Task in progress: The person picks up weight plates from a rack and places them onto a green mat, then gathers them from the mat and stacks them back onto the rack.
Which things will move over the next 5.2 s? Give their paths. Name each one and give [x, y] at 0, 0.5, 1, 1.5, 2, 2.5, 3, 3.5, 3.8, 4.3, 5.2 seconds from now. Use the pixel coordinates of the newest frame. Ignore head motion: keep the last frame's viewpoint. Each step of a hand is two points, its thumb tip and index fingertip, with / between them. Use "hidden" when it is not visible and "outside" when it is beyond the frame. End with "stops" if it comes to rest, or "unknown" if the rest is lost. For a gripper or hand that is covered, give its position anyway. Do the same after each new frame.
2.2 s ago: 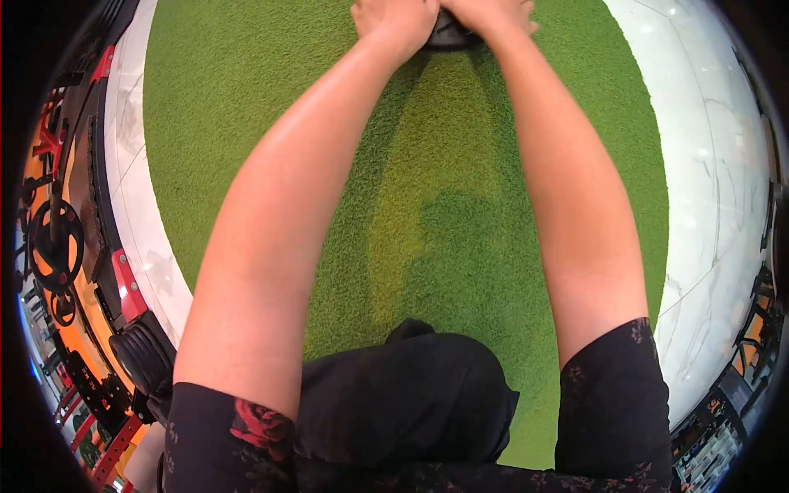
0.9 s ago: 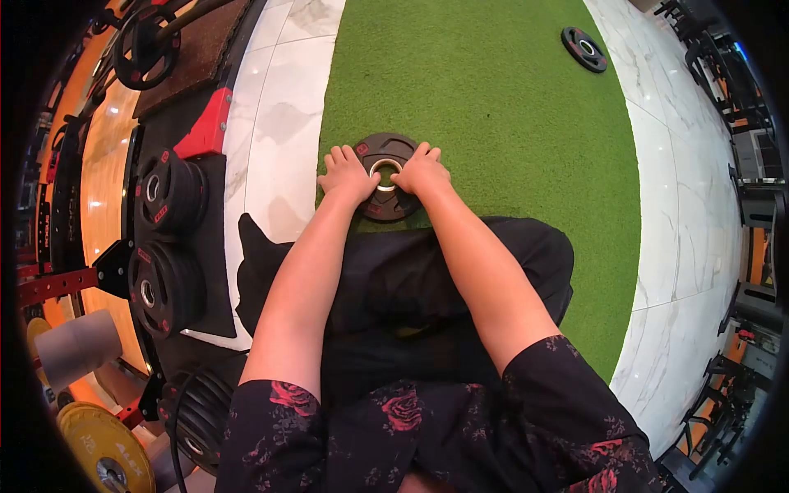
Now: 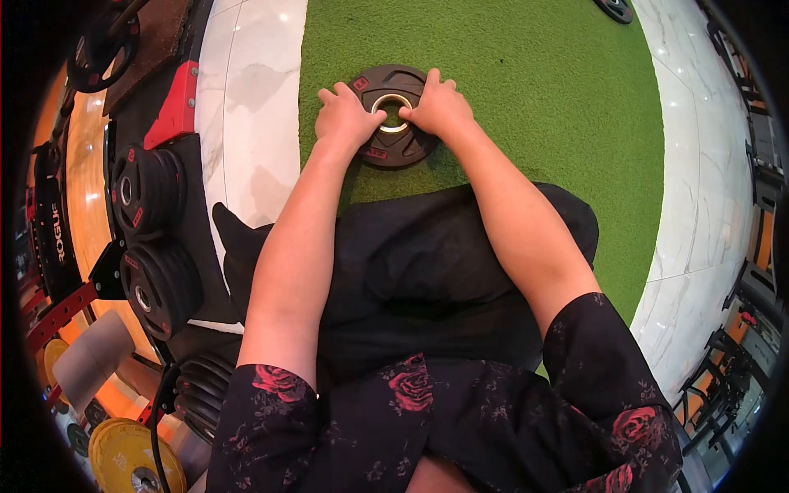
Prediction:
small black weight plate: [392, 115] [389, 106] [389, 102] [392, 101] [392, 102] [393, 102] [391, 100] [392, 102] [391, 101] [384, 91] [104, 207]
left hand: [381, 116]/[338, 95] [380, 107]/[334, 86] [381, 100]/[335, 85] [382, 99]/[338, 83] unknown
right hand: [402, 115]/[436, 82] [397, 107]/[441, 80] [404, 99]/[445, 76] [403, 98]/[441, 74] [402, 102]/[441, 74] [401, 101]/[441, 73] [403, 101]/[442, 71] [403, 102]/[441, 71] [401, 101]/[439, 76] [397, 87]/[439, 55] [134, 162]/[148, 107]

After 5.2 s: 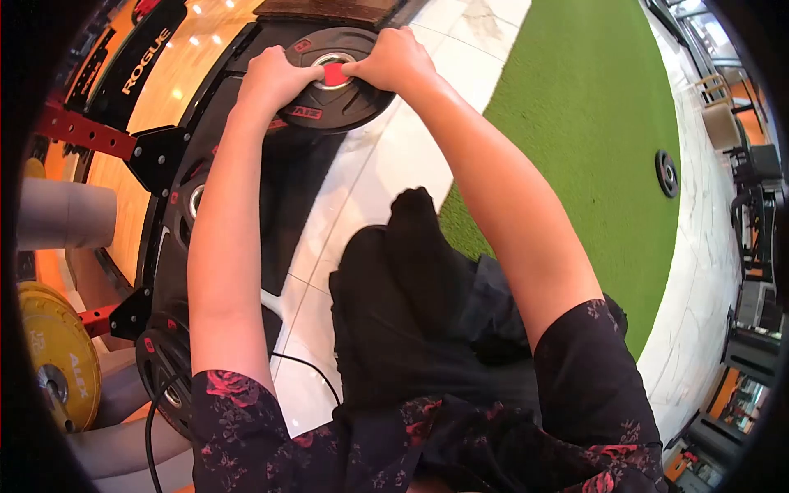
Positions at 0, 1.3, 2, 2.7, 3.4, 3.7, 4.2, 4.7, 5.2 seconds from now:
small black weight plate: [333, 75] [269, 91] [270, 90] [284, 91] stops
small black tri-grip weight plate: [667, 174] [667, 174] [667, 174] [667, 174] [663, 187] [660, 194] [656, 206] [630, 230] [569, 219]
left hand: [320, 77]/[285, 62] [267, 93]/[246, 92] [275, 84]/[240, 74] [546, 100]/[530, 82] [654, 174]/[656, 162] [651, 189]/[658, 175] [650, 215]/[653, 201] [618, 243]/[618, 229] [548, 242]/[546, 222]
right hand: [344, 75]/[387, 49] [285, 84]/[316, 62] [289, 77]/[328, 51] [583, 140]/[594, 134] [656, 184]/[671, 186] [656, 195]/[664, 193] [651, 225]/[655, 223] [623, 258]/[628, 249] [558, 259]/[565, 244]

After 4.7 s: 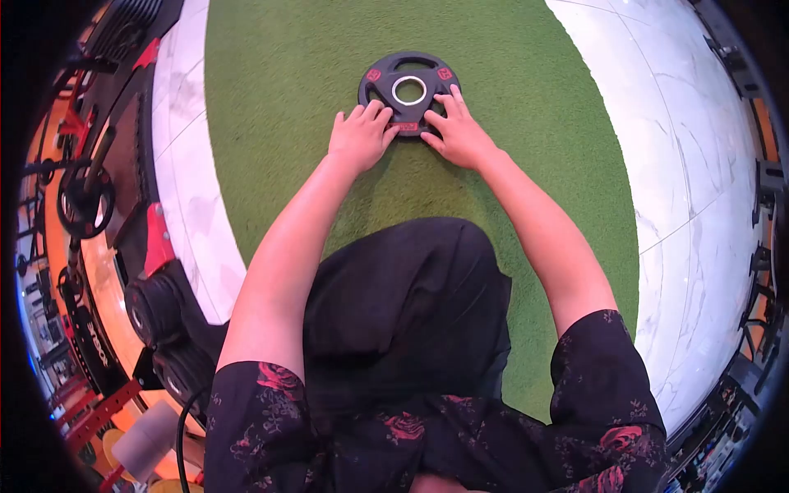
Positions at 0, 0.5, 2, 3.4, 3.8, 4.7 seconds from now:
small black tri-grip weight plate: [409, 92] [306, 185] [250, 204] [138, 309] stops
left hand: [395, 131]/[385, 113] [303, 228]/[292, 210] [233, 219]/[204, 212] [148, 329]/[137, 333] [162, 369]/[155, 367] [178, 392]/[174, 400]
right hand: [424, 134]/[427, 114] [335, 223]/[334, 199] [250, 209]/[266, 158] [145, 320]/[145, 286] [152, 368]/[154, 342] [178, 377]/[172, 354]

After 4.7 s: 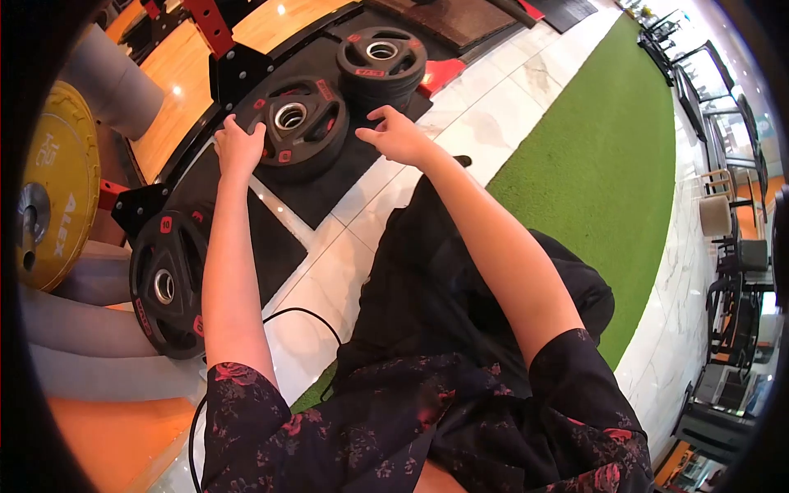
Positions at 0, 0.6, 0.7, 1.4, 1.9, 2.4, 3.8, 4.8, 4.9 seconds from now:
medium black tri-grip weight plate: [291, 118] [291, 121] [291, 121] [291, 121] [294, 131] [302, 150] [561, 188] [541, 191] [541, 191]
left hand: [261, 124]/[230, 116] [256, 137]/[237, 131] [256, 138]/[237, 131] [256, 143]/[237, 136] [259, 155]/[240, 145] [251, 156]/[269, 176] [545, 159]/[533, 169] [515, 175]/[505, 169] [516, 174]/[507, 169]
right hand: [357, 134]/[374, 119] [329, 117]/[355, 94] [331, 115]/[354, 95] [333, 116]/[345, 104] [339, 132]/[353, 116] [342, 115]/[351, 137] [583, 196]/[576, 207] [554, 199]/[555, 210] [553, 198]/[556, 210]

